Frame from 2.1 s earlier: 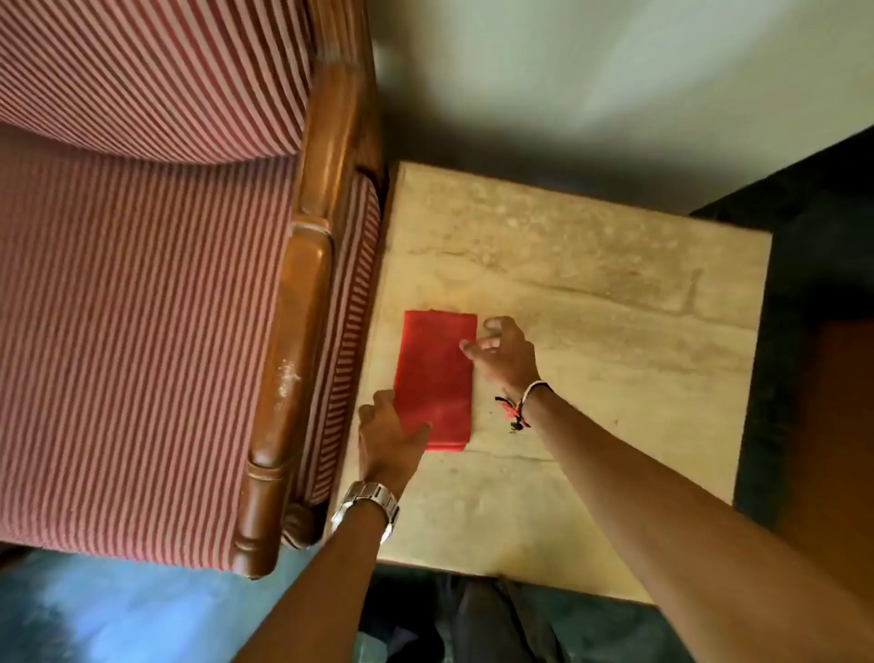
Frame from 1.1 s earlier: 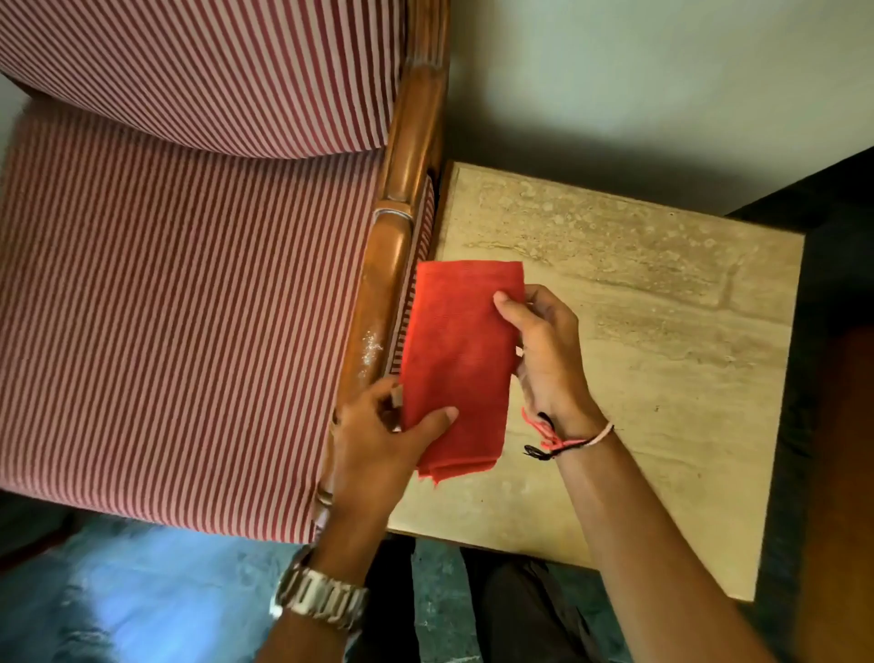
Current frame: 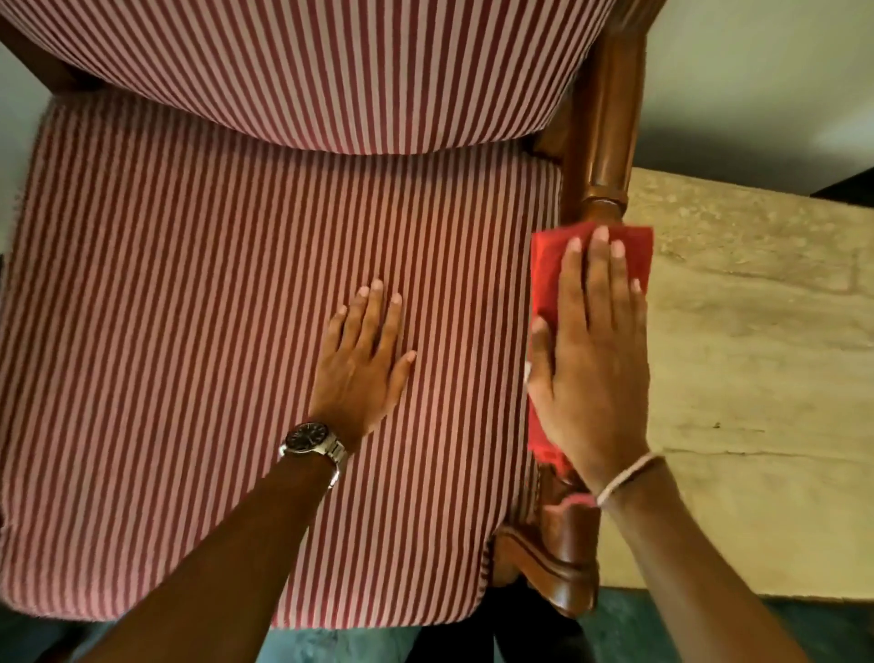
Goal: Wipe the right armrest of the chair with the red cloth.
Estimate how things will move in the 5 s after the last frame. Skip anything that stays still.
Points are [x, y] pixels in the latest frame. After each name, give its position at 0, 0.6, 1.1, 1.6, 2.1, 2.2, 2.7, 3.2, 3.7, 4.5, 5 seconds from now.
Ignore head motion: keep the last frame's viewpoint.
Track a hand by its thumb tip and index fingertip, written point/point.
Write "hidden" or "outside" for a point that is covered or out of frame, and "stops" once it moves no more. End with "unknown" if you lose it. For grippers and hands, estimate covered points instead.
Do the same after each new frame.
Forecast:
folded red cloth: [584, 344] [592, 285] [596, 250] [599, 229] [598, 227] [593, 303] [595, 314] [590, 347] [585, 378] [594, 280] [585, 396]
right hand: [547, 314]/[584, 246] [552, 268]/[598, 194] [562, 238]/[612, 162] [567, 210]/[622, 145] [566, 203]/[624, 145] [557, 289]/[608, 225] [561, 300]/[607, 235] [549, 334]/[594, 267] [545, 365]/[585, 291] [550, 279]/[594, 189] [526, 388]/[574, 314]

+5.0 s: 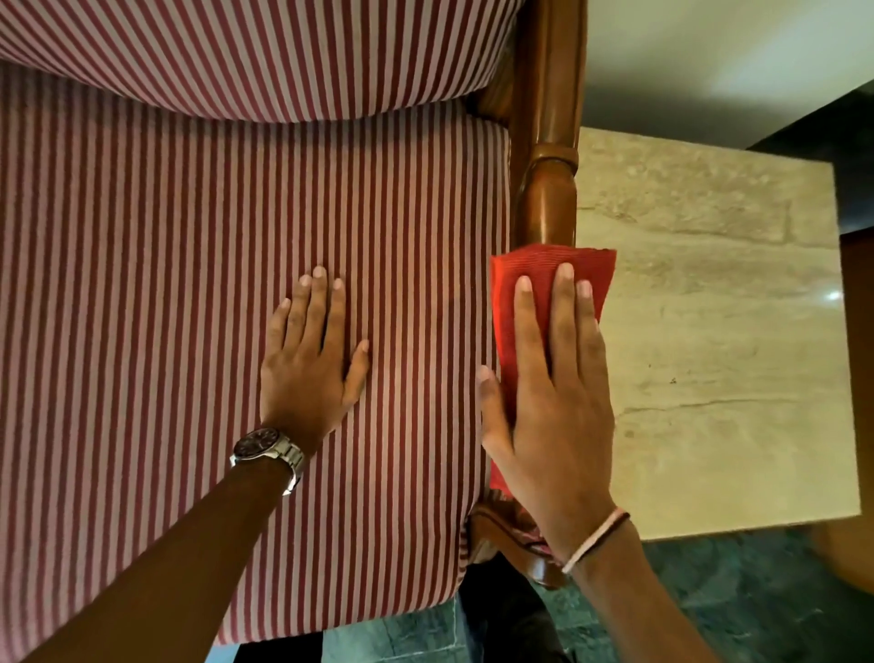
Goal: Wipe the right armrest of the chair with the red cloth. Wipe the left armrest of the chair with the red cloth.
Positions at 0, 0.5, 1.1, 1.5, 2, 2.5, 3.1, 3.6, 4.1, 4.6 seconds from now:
folded red cloth: [549, 369] [552, 372] [382, 318] outside outside outside outside outside outside outside
left hand: [358, 339]/[327, 283] [550, 390]/[527, 386] [322, 342]/[300, 354] outside outside outside outside outside outside outside
right hand: [489, 366]/[531, 284] [590, 277]/[587, 261] [440, 205]/[446, 203] outside outside [71, 341]/[95, 271] stops

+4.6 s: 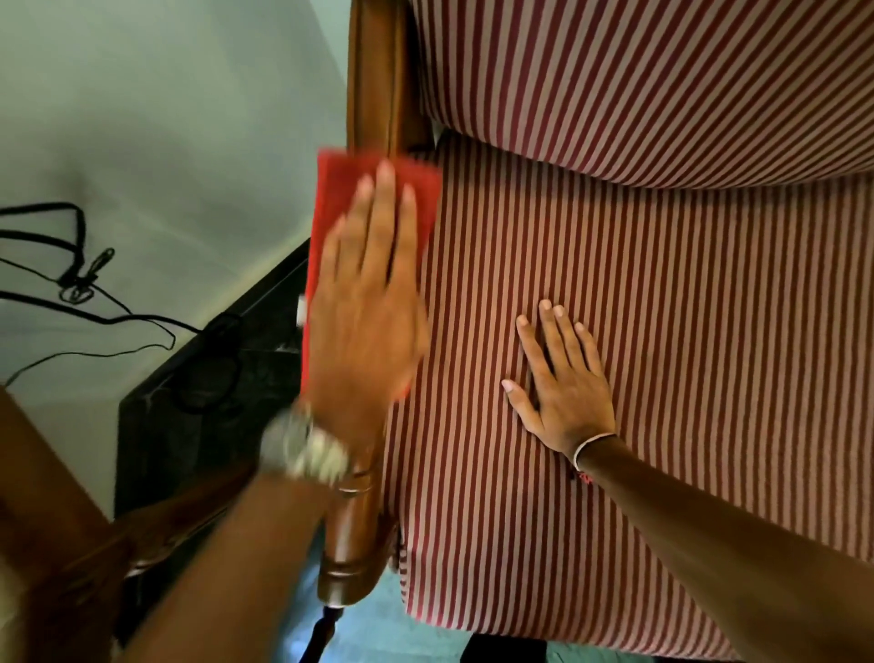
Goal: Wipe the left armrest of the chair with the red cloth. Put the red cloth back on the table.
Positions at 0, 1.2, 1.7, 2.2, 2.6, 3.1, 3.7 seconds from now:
folded red cloth: [369, 276] [368, 188] [357, 405] [394, 402] [817, 442] outside outside
left hand: [409, 270]/[399, 181] [405, 187]/[375, 99] [378, 401]/[318, 328] [404, 415]/[354, 392] [854, 467]/[745, 411] outside outside
right hand: [510, 374]/[529, 317] [510, 374]/[530, 317] [479, 363]/[502, 321] [422, 366]/[416, 337] [835, 391]/[860, 364] outside outside

